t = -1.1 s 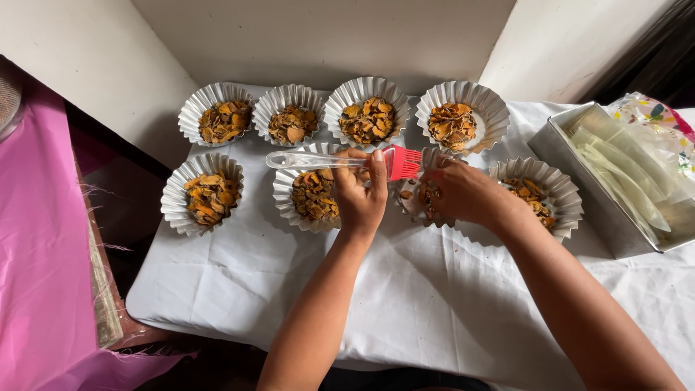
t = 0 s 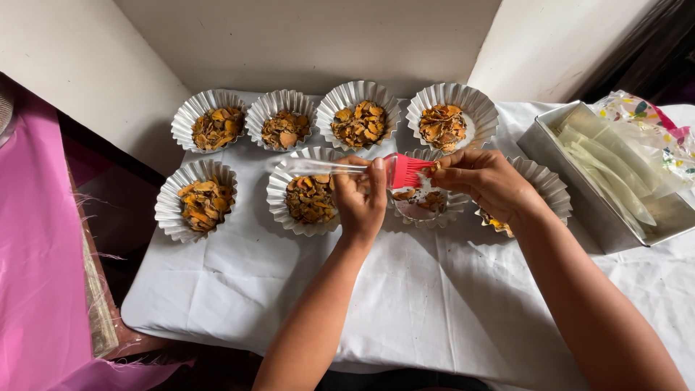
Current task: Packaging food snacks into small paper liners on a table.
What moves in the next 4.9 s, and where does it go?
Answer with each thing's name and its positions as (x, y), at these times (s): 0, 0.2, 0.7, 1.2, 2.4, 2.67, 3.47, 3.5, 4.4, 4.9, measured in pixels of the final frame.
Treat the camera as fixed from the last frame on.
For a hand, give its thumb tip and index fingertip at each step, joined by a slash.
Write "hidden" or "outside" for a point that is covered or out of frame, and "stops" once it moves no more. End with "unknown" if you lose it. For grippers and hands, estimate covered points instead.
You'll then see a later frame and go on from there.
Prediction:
red silicone brush with clear handle: (352, 168) (360, 169) (405, 175) (376, 167) (342, 164) (344, 162) (393, 169) (388, 167) (353, 160) (353, 159)
left hand: (384, 163)/(369, 164) (391, 167)/(376, 167) (428, 185)/(421, 182) (406, 172)/(399, 170) (374, 155)/(365, 157) (374, 156)/(368, 160) (417, 180)/(410, 176) (414, 177)/(406, 174) (382, 157)/(372, 157) (380, 154)/(371, 154)
right hand: (439, 172)/(437, 167) (443, 166)/(441, 159) (516, 187)/(501, 179) (514, 179)/(499, 170) (412, 190)/(414, 186) (423, 168)/(425, 160) (524, 188)/(523, 183) (525, 186)/(524, 181) (414, 204)/(412, 187) (409, 199)/(418, 192)

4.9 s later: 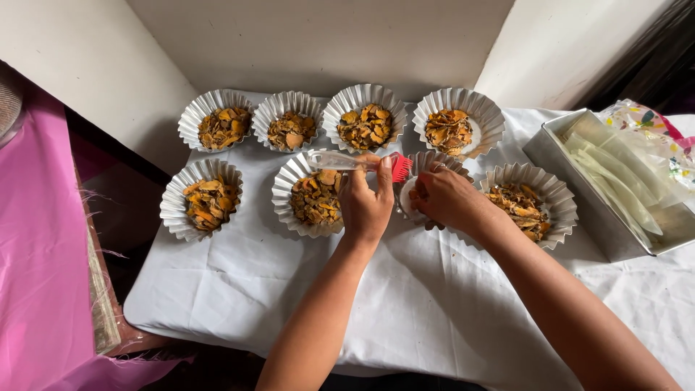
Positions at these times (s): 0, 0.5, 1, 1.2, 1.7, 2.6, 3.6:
red silicone brush with clear handle: (362, 163) (360, 164) (355, 165) (353, 166) (352, 184) (358, 183) (354, 179)
fluted metal tin: (432, 190) (432, 190) (432, 190) (432, 190) (432, 190) (432, 190) (596, 301)
right hand: (415, 204)/(424, 197) (415, 196)/(416, 187) (444, 164)/(445, 157) (495, 174)/(499, 168) (570, 165)/(577, 160) (445, 247)/(440, 228) (598, 360)/(593, 341)

